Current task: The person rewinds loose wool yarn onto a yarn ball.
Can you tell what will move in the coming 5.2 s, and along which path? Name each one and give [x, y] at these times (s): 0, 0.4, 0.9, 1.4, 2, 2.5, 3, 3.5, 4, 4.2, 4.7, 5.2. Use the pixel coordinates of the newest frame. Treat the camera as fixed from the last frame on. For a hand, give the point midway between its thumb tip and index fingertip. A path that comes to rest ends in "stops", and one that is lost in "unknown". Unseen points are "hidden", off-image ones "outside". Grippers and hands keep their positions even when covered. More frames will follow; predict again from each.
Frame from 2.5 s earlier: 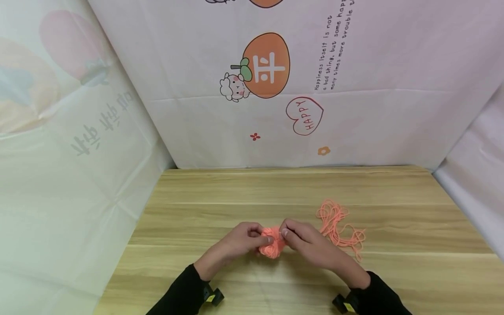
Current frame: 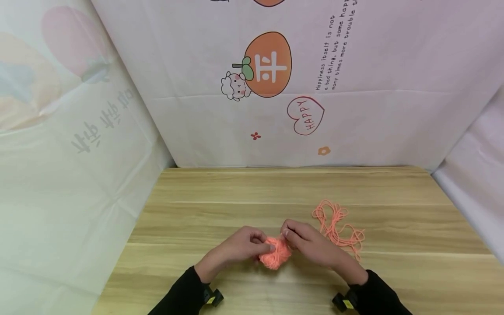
coral yarn ball: [275, 253] [270, 243] [268, 228] [270, 224] [278, 240] [280, 257] [278, 257] [274, 250] [269, 235] [269, 229] [270, 219] [279, 230]
left hand: [276, 250] [273, 241] [269, 227] [269, 223] [279, 236] [280, 252] [279, 253] [275, 246] [270, 234] [268, 229] [270, 218] [280, 228]
right hand: [289, 236] [288, 244] [289, 253] [286, 256] [281, 249] [287, 241] [289, 237] [290, 238] [288, 246] [288, 249] [286, 255] [286, 249]

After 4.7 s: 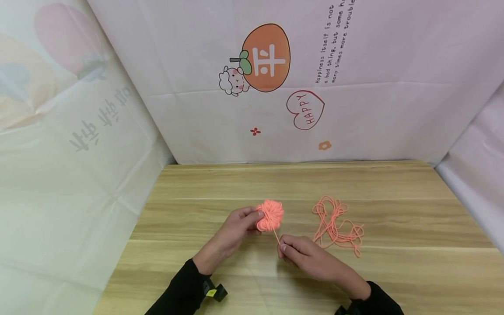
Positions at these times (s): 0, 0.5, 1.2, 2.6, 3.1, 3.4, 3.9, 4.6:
coral yarn ball: [269, 215] [278, 226] [286, 259] [272, 239] [269, 223] [269, 219] [275, 223] [282, 254]
left hand: [269, 214] [279, 224] [285, 255] [274, 239] [269, 222] [269, 218] [276, 222] [283, 248]
right hand: [285, 252] [285, 245] [294, 233] [295, 243] [290, 254] [287, 261] [283, 255] [287, 235]

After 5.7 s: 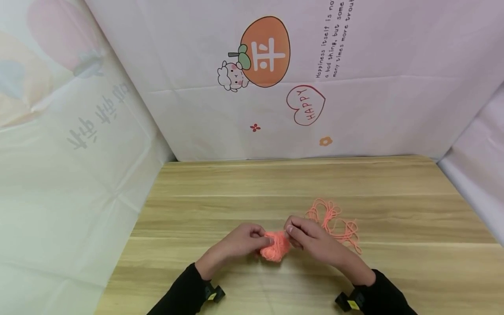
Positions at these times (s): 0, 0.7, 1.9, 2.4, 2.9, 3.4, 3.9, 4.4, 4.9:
coral yarn ball: [275, 246] [273, 220] [281, 252] [280, 255] [274, 240] [272, 226] [271, 214] [276, 220] [283, 246]
left hand: [275, 244] [273, 221] [283, 248] [277, 250] [274, 238] [272, 227] [271, 214] [277, 218] [283, 241]
right hand: [294, 233] [289, 249] [289, 236] [290, 232] [292, 233] [289, 242] [286, 248] [286, 242] [286, 232]

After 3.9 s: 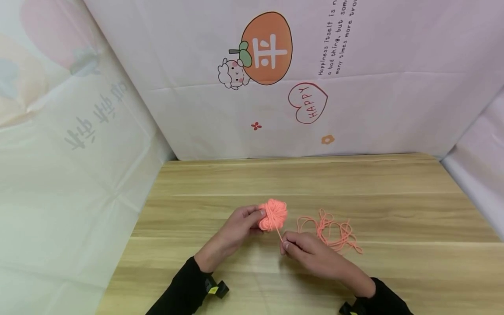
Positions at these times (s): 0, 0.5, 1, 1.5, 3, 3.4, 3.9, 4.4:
coral yarn ball: [272, 214] [278, 221] [285, 247] [281, 257] [271, 230] [270, 221] [275, 218] [280, 234]
left hand: [273, 214] [279, 219] [286, 242] [281, 252] [272, 228] [270, 220] [274, 217] [280, 231]
right hand: [288, 249] [288, 243] [289, 232] [293, 225] [296, 242] [295, 255] [288, 254] [283, 241]

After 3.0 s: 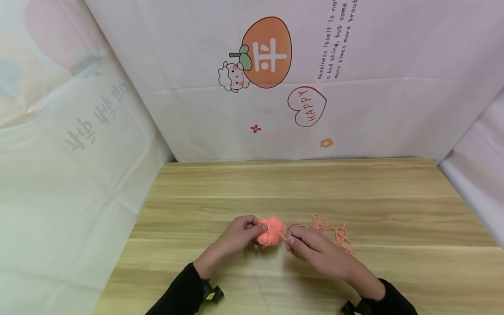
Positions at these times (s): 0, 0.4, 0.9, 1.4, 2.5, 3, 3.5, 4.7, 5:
coral yarn ball: [270, 232] [269, 223] [274, 220] [279, 236] [274, 261] [271, 249] [270, 228] [277, 218] [278, 220]
left hand: [271, 230] [268, 222] [272, 219] [278, 233] [274, 258] [270, 246] [268, 227] [275, 225] [277, 225]
right hand: [294, 244] [293, 257] [286, 256] [281, 243] [288, 235] [293, 242] [292, 250] [286, 222] [285, 222]

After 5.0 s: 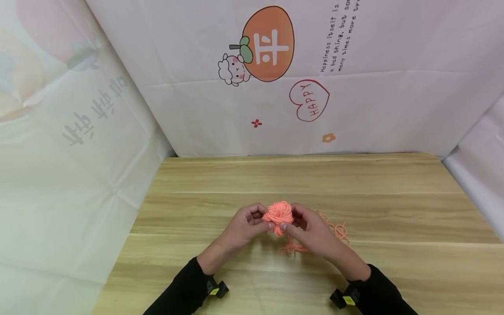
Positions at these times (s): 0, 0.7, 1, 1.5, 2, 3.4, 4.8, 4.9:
coral yarn ball: [279, 217] [276, 221] [269, 214] [271, 217] [276, 236] [273, 228] [276, 224] [279, 229]
left hand: [278, 222] [278, 223] [273, 214] [275, 216] [280, 234] [276, 228] [277, 223] [279, 229]
right hand: [286, 219] [284, 222] [286, 232] [289, 237] [285, 227] [293, 232] [288, 241] [287, 237]

